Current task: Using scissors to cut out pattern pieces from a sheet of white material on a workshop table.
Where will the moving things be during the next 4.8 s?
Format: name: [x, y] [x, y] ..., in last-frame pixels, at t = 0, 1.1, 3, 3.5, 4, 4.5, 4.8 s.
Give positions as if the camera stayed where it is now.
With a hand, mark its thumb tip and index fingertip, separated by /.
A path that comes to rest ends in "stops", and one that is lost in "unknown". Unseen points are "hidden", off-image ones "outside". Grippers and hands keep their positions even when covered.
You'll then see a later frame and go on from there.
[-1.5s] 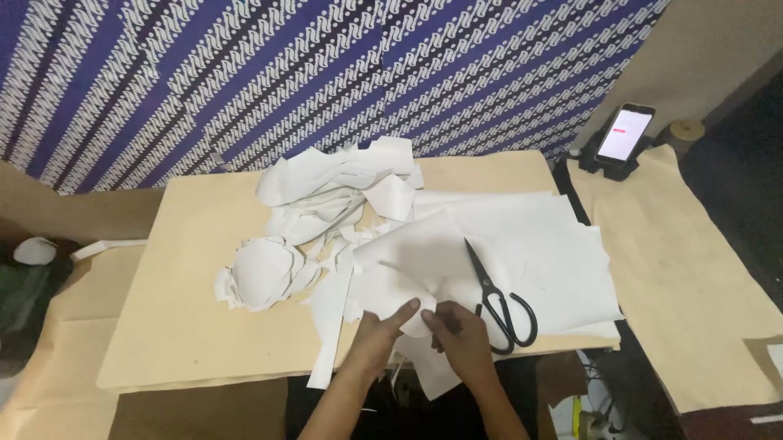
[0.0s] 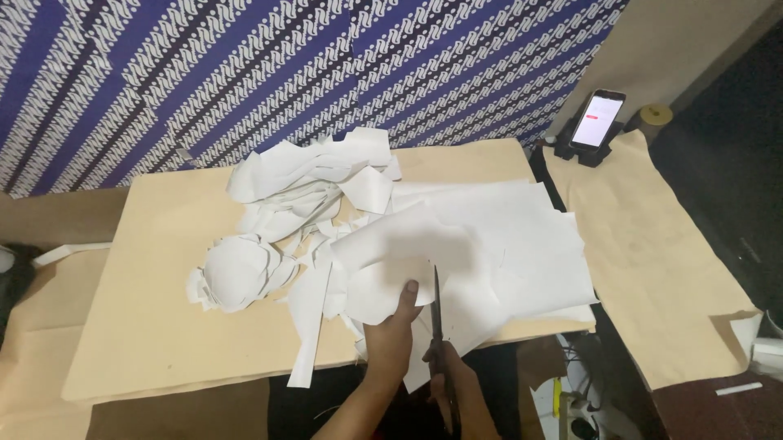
large black scissors: [439, 342] [489, 359] [533, 345] [549, 336] [546, 334] [459, 367] [459, 361]
small rounded white pattern piece: [389, 287] [242, 272] stops
large white sheet: [418, 263] [418, 263] [434, 293] [449, 294] [444, 279] [415, 260] [437, 273]
left hand: [415, 283]/[387, 271] [385, 305]/[383, 304] [327, 283]/[326, 258] [405, 310]/[406, 300] [415, 315]/[369, 322] [394, 301]/[402, 260] [402, 311]/[413, 271]
right hand: [433, 362]/[424, 358] [483, 360]/[474, 378] [495, 336]/[511, 341] [478, 320]/[505, 301] [505, 336]/[483, 344] [454, 404]/[437, 393] [448, 393]/[438, 390]

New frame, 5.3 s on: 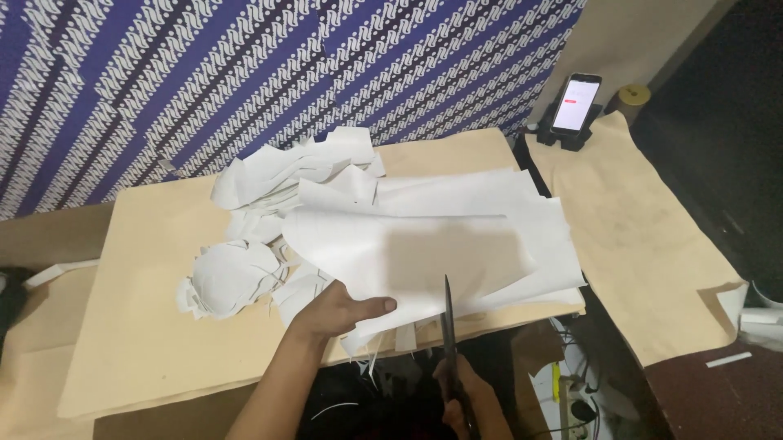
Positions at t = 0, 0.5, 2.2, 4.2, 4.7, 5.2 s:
large black scissors: [450, 350] [450, 352] [453, 347] [422, 359] [422, 364] [426, 369]
large white sheet: [410, 257] [412, 263] [430, 284] [395, 283] stops
left hand: [394, 302]/[401, 269] [394, 305]/[403, 273] [406, 327]/[412, 285] [365, 333]/[375, 304] [363, 334]/[366, 322] [362, 336]/[370, 327]
right hand: [447, 389]/[436, 377] [443, 385]/[436, 380] [449, 367]/[443, 382] [439, 365]/[418, 401] [425, 363]/[427, 404] [432, 389]/[441, 420]

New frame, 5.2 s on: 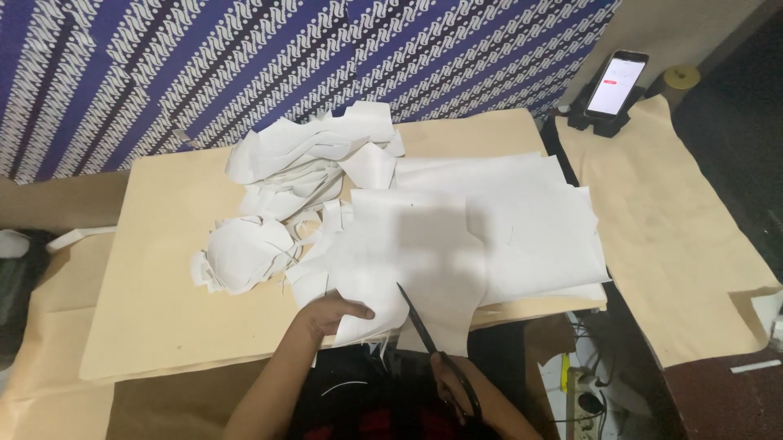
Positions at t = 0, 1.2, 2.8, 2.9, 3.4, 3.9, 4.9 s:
large black scissors: [433, 351] [430, 336] [441, 318] [434, 334] [429, 323] stops
large white sheet: [409, 265] [414, 267] [426, 259] [431, 270] [427, 263] [425, 268] [417, 276]
left hand: [372, 316]/[380, 308] [370, 278]/[352, 276] [394, 275]/[388, 260] [391, 277]/[378, 258] [373, 294]/[345, 236] [404, 307]/[392, 275] [387, 294]/[375, 257]
right hand: [439, 371]/[445, 401] [408, 367]/[427, 401] [445, 326]/[437, 339] [441, 330]/[437, 369] [434, 322]/[427, 363] [440, 328]/[407, 324] [434, 333]/[423, 353]

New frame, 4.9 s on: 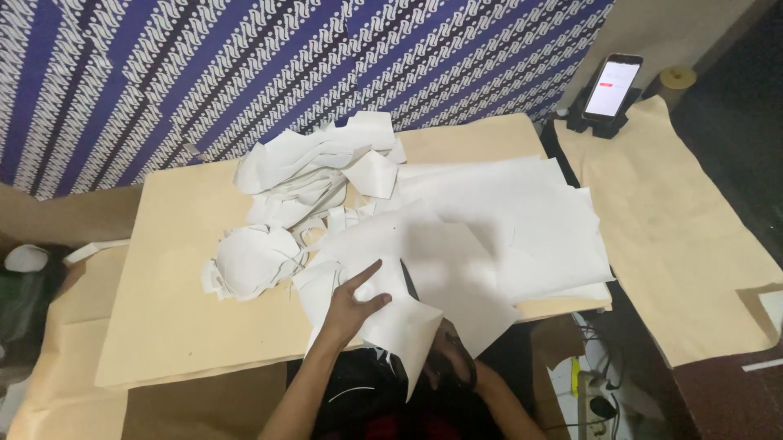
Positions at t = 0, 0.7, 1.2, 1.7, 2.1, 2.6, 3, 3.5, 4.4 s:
large black scissors: [434, 331] [428, 340] [409, 343] [403, 335] [403, 336] [405, 327] [407, 326] [425, 333] [441, 312]
large white sheet: [422, 281] [418, 279] [417, 280] [416, 284] [416, 285] [419, 286] [422, 286] [434, 286] [456, 267]
left hand: [393, 299]/[380, 264] [384, 292]/[379, 266] [382, 300]/[375, 270] [383, 320]/[376, 279] [385, 319]/[376, 280] [386, 326]/[376, 285] [382, 318]/[372, 282] [387, 239]/[359, 225] [408, 223]/[401, 227]
right hand: [441, 337]/[430, 358] [426, 333]/[395, 348] [404, 338]/[402, 347] [398, 334]/[388, 365] [397, 336]/[386, 362] [400, 323]/[389, 350] [391, 331]/[372, 343] [429, 338]/[406, 363] [447, 336]/[432, 347]

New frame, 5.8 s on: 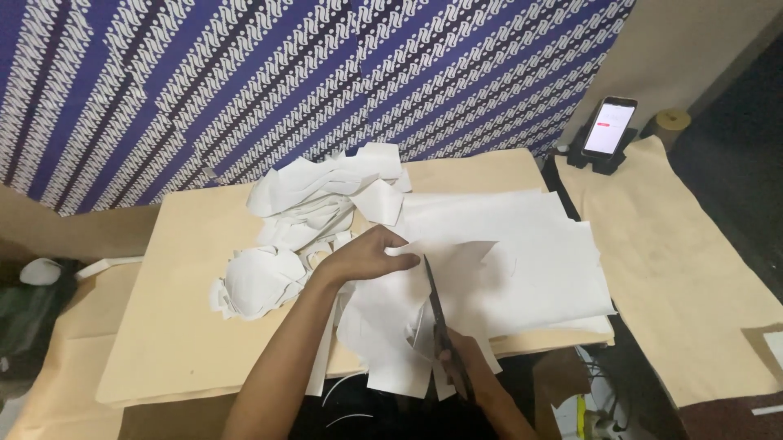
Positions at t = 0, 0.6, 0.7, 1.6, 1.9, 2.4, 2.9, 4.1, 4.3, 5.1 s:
large black scissors: [442, 326] [441, 318] [440, 316] [502, 308] [499, 290] [449, 349] [455, 340] [466, 332] [468, 331] [450, 352]
large white sheet: [422, 306] [420, 304] [419, 304] [435, 344] stops
curled white cut-out piece: hidden hidden hidden [422, 283] [418, 271] [385, 260] [405, 265] [421, 283] [423, 282] [408, 268]
left hand: [420, 260]/[379, 256] [421, 265]/[389, 270] [422, 267]/[390, 272] [434, 285]/[433, 280] [430, 292]/[425, 277] [422, 288]/[413, 269] [434, 297]/[419, 268] [446, 315]/[428, 282] [448, 316]/[426, 280] [402, 267]/[394, 246]
right hand: [437, 349]/[432, 347] [437, 337]/[432, 334] [433, 342]/[427, 333] [467, 310]/[466, 322] [464, 297]/[460, 291] [445, 359]/[436, 361] [447, 368]/[444, 335] [451, 354]/[449, 348] [450, 345]/[452, 350] [449, 379]/[442, 378]

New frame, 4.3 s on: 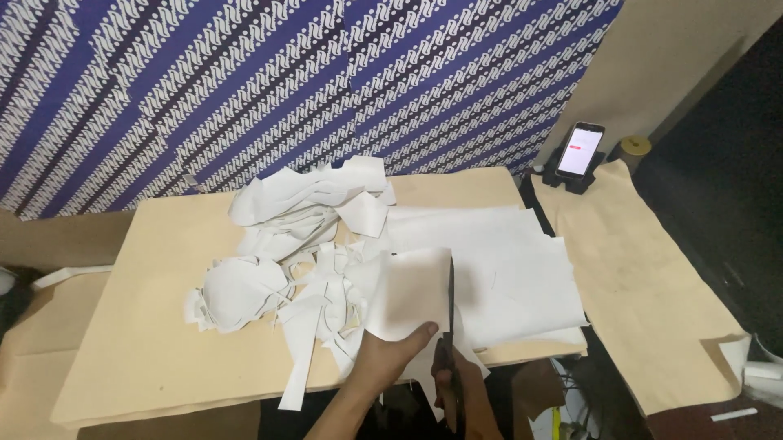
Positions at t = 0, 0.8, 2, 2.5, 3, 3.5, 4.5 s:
large black scissors: [449, 341] [431, 363] [436, 361] [438, 356] [438, 355] [442, 349] [436, 373]
curled white cut-out piece: [407, 291] [393, 277] [401, 278] [400, 278] [403, 279] [407, 293] [394, 291]
left hand: [433, 324]/[410, 289] [388, 276]/[380, 255] [417, 302]/[410, 278] [417, 303]/[410, 278] [421, 306]/[415, 283] [426, 322]/[421, 293] [393, 316]/[401, 256]
right hand: [432, 355]/[433, 360] [430, 389]/[422, 390] [419, 382]/[424, 381] [425, 382]/[427, 393] [429, 381]/[429, 383] [424, 384]/[430, 379] [439, 402]/[435, 422]

